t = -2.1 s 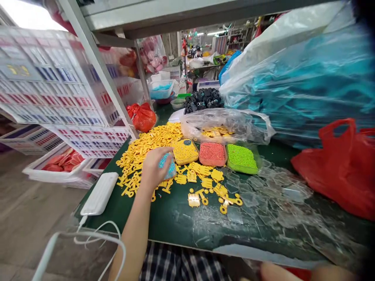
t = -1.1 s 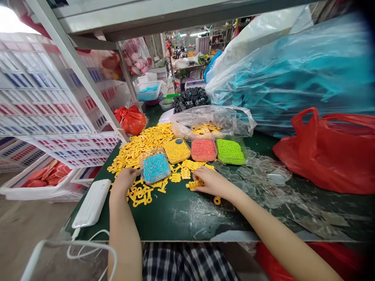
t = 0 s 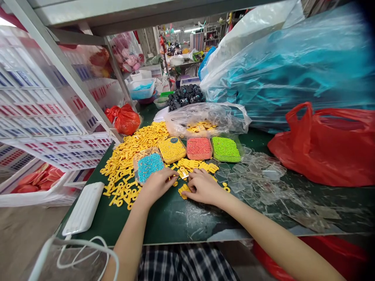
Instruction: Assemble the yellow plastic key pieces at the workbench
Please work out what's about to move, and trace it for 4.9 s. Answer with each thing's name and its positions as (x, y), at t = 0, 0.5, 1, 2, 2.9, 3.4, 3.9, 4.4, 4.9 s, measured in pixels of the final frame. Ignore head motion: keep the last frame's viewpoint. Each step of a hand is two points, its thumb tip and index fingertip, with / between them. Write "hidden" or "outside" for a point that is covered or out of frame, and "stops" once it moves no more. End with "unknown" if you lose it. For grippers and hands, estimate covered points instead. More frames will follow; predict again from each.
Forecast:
yellow plastic key piece: (184, 190) (185, 188) (196, 189) (186, 186) stops
left hand: (176, 177)/(179, 177) (174, 175)/(177, 175) (177, 180)/(178, 181) (182, 192)/(185, 186) (185, 186)/(188, 187) (155, 162)/(153, 161) (157, 163)/(155, 164) (188, 178)/(184, 177) (189, 181)/(186, 182)
right hand: (182, 194)/(194, 196) (187, 196)/(190, 192) (200, 197)/(193, 186) (190, 193)/(192, 182) (191, 189)/(191, 181) (189, 191)/(189, 182) (188, 192)/(188, 183) stops

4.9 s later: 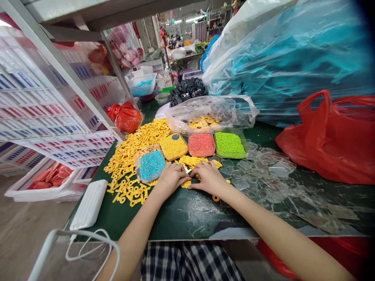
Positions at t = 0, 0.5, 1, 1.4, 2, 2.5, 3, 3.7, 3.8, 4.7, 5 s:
left hand: (191, 179)/(188, 179) (180, 167)/(184, 164) (157, 164)/(156, 164) (157, 163)/(155, 165) (187, 181)/(186, 182) (181, 158)/(181, 159) (179, 149)/(177, 148) (194, 181)/(194, 180) (189, 181)/(189, 180) (190, 182)/(192, 180) (187, 179)/(188, 177)

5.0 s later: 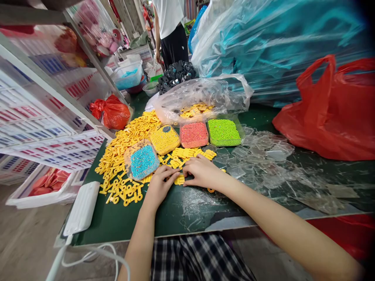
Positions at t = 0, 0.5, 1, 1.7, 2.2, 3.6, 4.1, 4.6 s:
left hand: (179, 173)/(181, 171) (171, 150)/(171, 152) (196, 134)/(192, 134) (196, 130)/(191, 135) (181, 172)/(181, 175) (178, 177)/(179, 179) (178, 171)/(178, 173) unknown
right hand: (183, 186)/(186, 179) (181, 180)/(189, 176) (185, 174)/(189, 171) (185, 172)/(190, 169) (186, 181)/(187, 178) (186, 180)/(187, 179) unknown

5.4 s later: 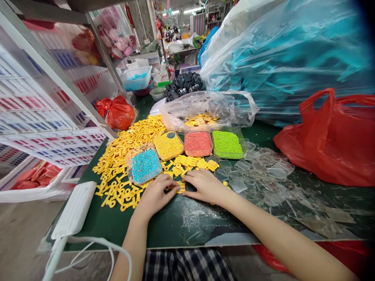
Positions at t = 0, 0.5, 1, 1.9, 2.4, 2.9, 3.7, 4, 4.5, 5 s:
left hand: (178, 187)/(178, 189) (181, 185)/(178, 189) (179, 186)/(177, 189) (149, 161)/(144, 166) (202, 143)/(199, 144) (204, 142)/(199, 142) (180, 186)/(181, 189) (177, 182)/(179, 187) (210, 132)/(209, 132) (239, 147)/(235, 141)
right hand: (183, 194)/(184, 184) (182, 194)/(184, 185) (183, 194)/(185, 185) (183, 195)/(186, 186) (183, 194)/(185, 184) (184, 194)/(185, 185) (183, 196)/(183, 185) (182, 196)/(184, 184) (183, 194)/(187, 184) (185, 186)/(175, 173)

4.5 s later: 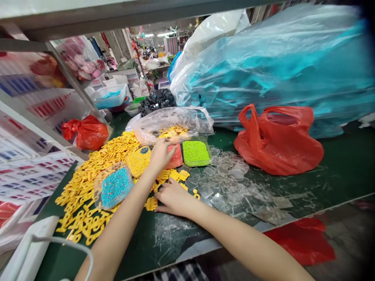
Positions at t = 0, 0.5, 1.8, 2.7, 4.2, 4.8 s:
left hand: (177, 146)/(177, 145) (206, 155)/(203, 150) (152, 209)/(155, 208) (152, 210)/(155, 205) (145, 203)/(151, 201) (150, 201)/(153, 204)
right hand: (155, 211)/(160, 200) (154, 203)/(145, 191) (156, 214)/(159, 210) (158, 209)/(159, 208) (150, 208)/(154, 205) (155, 196)/(159, 197)

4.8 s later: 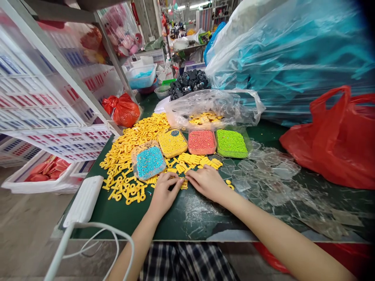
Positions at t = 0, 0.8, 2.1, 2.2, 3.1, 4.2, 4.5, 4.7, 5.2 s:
small clear plastic cover: hidden (208, 160) (182, 170) (180, 167) (177, 171) (180, 186) stops
left hand: (182, 180)/(184, 184) (208, 167)/(207, 158) (186, 178)/(181, 160) (186, 180)/(178, 156) (178, 178)/(177, 160) (181, 192)/(180, 178) (182, 193)/(182, 178) (182, 194)/(183, 173) (179, 189)/(181, 179)
right hand: (187, 177)/(189, 178) (218, 147)/(209, 151) (183, 171)/(195, 169) (175, 170)/(184, 168) (178, 171)/(183, 172) (186, 194)/(186, 180) (186, 192)/(185, 180) (186, 192)/(185, 180) (187, 189)/(186, 182)

